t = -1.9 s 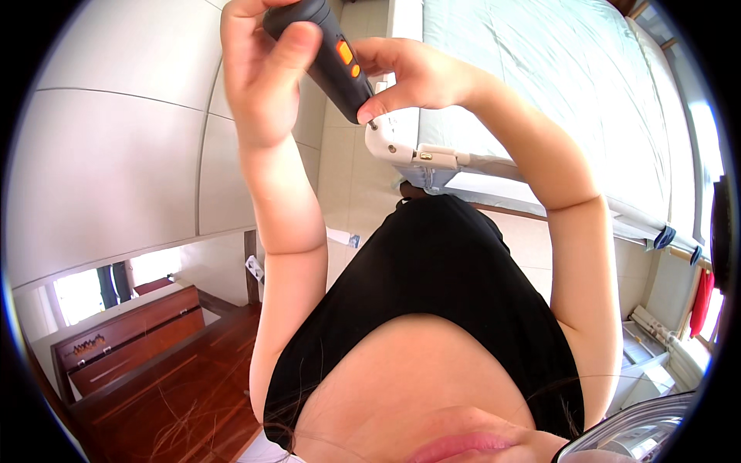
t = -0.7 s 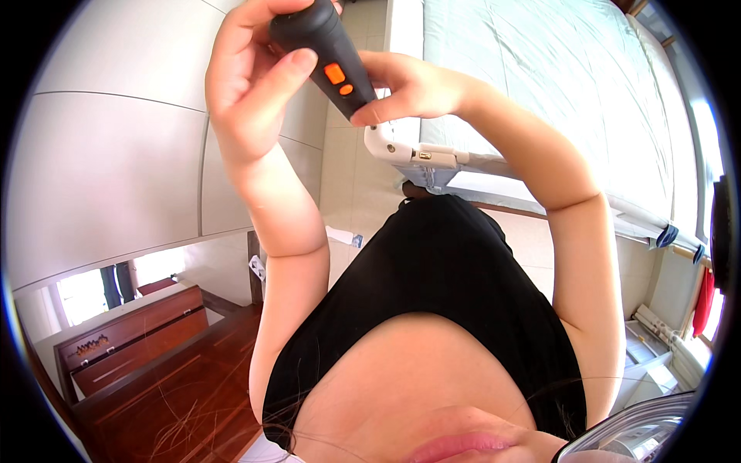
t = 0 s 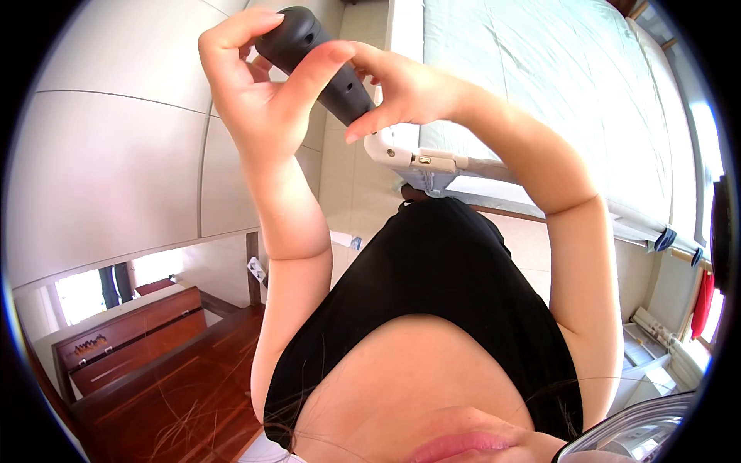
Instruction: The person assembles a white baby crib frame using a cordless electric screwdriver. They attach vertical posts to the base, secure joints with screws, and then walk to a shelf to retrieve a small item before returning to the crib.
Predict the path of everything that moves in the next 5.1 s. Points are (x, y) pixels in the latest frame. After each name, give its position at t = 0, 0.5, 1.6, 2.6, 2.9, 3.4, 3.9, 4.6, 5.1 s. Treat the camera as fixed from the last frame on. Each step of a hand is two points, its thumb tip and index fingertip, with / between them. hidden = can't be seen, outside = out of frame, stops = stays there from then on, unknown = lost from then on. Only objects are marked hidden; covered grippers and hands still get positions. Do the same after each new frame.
black cordless electric screwdriver with orange buttons: (321, 67) (328, 67) (360, 72) (380, 87) (412, 57) (391, 72) (384, 93) (400, 89) (386, 106)
left hand: (347, 51)/(281, 12) (338, 21)/(300, 1) (340, 41)/outside (423, 105)/(424, 78) (447, 87)/(427, 53) (424, 113)/(425, 76) (415, 135)/(425, 103) (444, 110)/(435, 91) (416, 139)/(414, 122)
right hand: (353, 129)/(339, 77) (357, 132)/(344, 77) (405, 61)/outside (364, 75)/(376, 28) (374, 40)/(426, 15) (373, 47)/(400, 10) (345, 81)/(373, 46) (336, 58)/(403, 28) (337, 88)/(356, 59)

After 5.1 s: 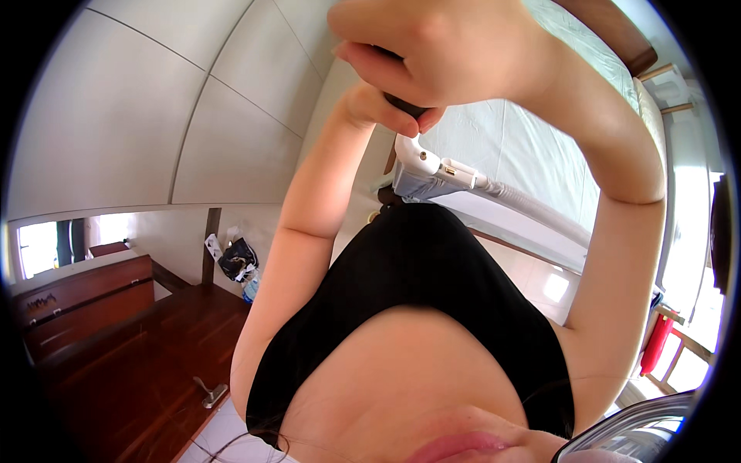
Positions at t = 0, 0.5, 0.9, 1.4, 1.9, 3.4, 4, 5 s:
black cordless electric screwdriver with orange buttons: (405, 98) (410, 89) (413, 81) (464, 69) (486, 74) (468, 69) (474, 75) (442, 77)
left hand: (420, 139)/(421, 123) (438, 112)/(435, 90) (411, 120)/(431, 102) (471, 121)/(496, 89) (412, 153)/(411, 129) (416, 152)/(415, 143) (415, 150)/(411, 144) (436, 128)/(425, 64)
right hand: (371, 64)/(401, 40) (403, 63)/(443, 40) (372, 36)/(428, 28) outside (489, 11)/(504, 10) (531, 52)/outside (515, 71)/(479, 25) (499, 52)/(512, 23)

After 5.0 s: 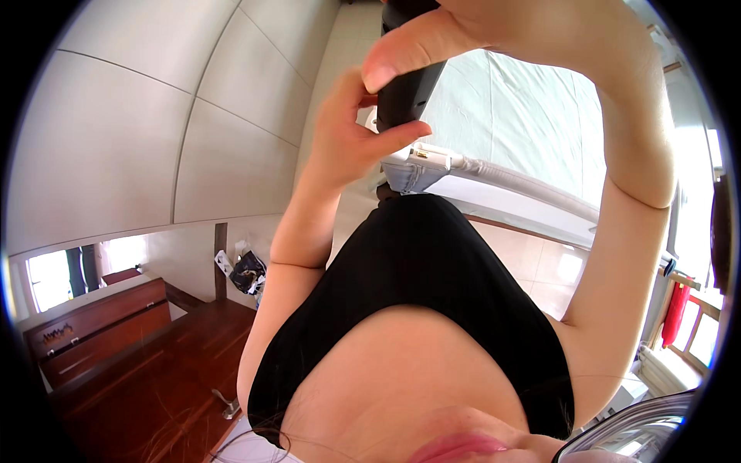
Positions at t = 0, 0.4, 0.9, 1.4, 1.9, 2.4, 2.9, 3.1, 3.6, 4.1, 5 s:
black cordless electric screwdriver with orange buttons: (408, 75) (389, 80) (383, 68) (382, 68) (388, 74) (338, 84) (378, 79) (374, 72) (382, 84) (386, 82) (399, 71)
left hand: (414, 126)/(393, 65) (413, 139)/(381, 69) (407, 128)/(379, 69) (414, 128)/(378, 55) (376, 108)/(393, 61) (373, 128)/(377, 62) (436, 110)/(403, 51) (419, 114)/(416, 74) (431, 89)/(415, 56) (382, 142)/(425, 109) (448, 103)/(430, 76)
right hand: (453, 40)/(465, 8) (387, 63)/outside (439, 64)/(436, 23) (428, 33)/(445, 13) (419, 29)/(418, 17) (405, 53)/(402, 35) (413, 25)/(407, 13) (442, 56)/(430, 50) (403, 34)/(389, 20) (425, 104)/(438, 54) (429, 48)/(425, 32)

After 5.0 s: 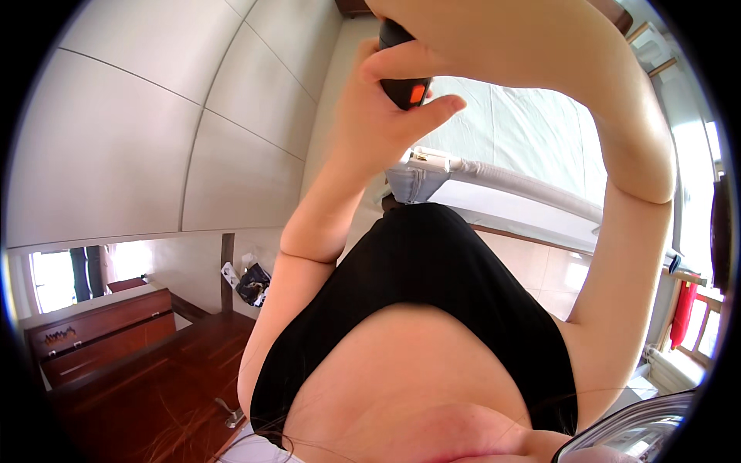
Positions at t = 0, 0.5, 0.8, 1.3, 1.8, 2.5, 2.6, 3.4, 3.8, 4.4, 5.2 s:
black cordless electric screwdriver with orange buttons: (404, 74) (404, 103) (405, 98) (398, 87) (415, 95) (417, 91) (407, 115) (391, 83) (440, 74) (502, 110) (551, 133)
left hand: (450, 104)/(432, 80) (391, 135)/(435, 102) (441, 110)/(435, 75) (358, 135)/(447, 97) (411, 131)/(451, 97) (406, 145)/(458, 84) (382, 136)/(447, 95) (384, 126)/(425, 88) (467, 122)/(439, 63) (419, 91)/(428, 75) (411, 134)/(415, 103)
right hand: (431, 50)/(427, 37) (438, 76)/(435, 57) (395, 81)/(452, 61) (415, 56)/(446, 32) (433, 74)/(435, 41) (460, 71)/(489, 63) (392, 102)/(399, 78) (433, 54)/(415, 38) (417, 44)/(484, 33) (548, 70)/(502, 56) (599, 148)/(600, 97)

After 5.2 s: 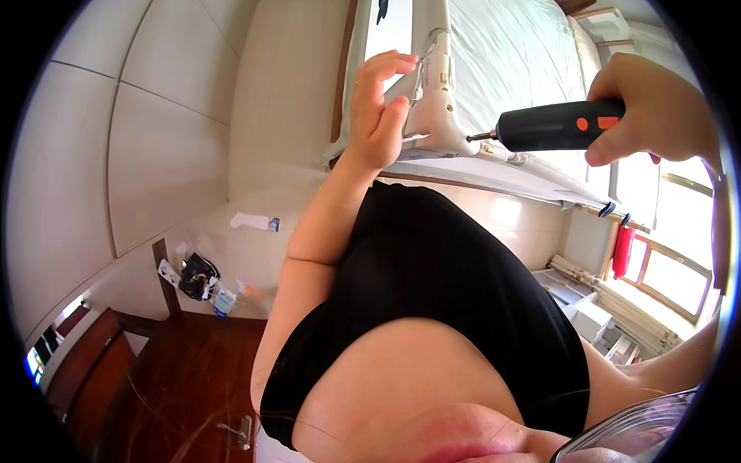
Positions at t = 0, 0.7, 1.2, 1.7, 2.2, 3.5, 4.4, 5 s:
black cordless electric screwdriver with orange buttons: (562, 126) (437, 138) (196, 169) (176, 93) (204, 52) (448, 77) (310, 169) (317, 133)
left hand: (397, 100)/(409, 66) (394, 156)/(390, 107) (231, 191)/(207, 176) (184, 118)/(173, 104) (203, 77)/(199, 60) (374, 51)/(446, 71) (374, 81)/(391, 68) (368, 59)/(393, 52)
right hand: (609, 157)/(612, 109) (464, 167)/(461, 123) (391, 95)/(394, 93) (437, 140)/(435, 125) (422, 157)/(428, 137) (415, 28)/(481, 44) (316, 137)/(345, 150) (312, 121)/(346, 117)

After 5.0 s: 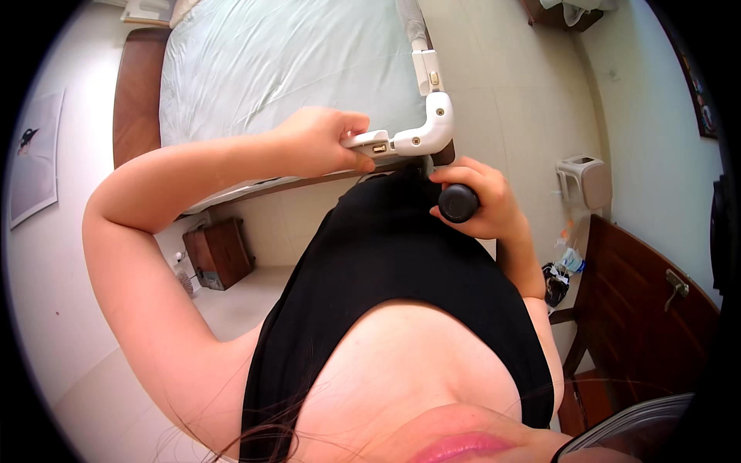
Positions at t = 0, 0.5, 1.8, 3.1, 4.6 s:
black cordless electric screwdriver with orange buttons: (457, 203) (391, 201) (421, 188) hidden (131, 237)
left hand: (370, 171)/(348, 148) (355, 171)/(345, 149) (415, 169)/(399, 146) (123, 361)/(111, 354) (131, 245)/(133, 238)
right hand: (444, 208)/(439, 180) (386, 207)/(365, 167) (413, 208)/(395, 179) (158, 268)/(144, 253) (129, 246)/(133, 243)

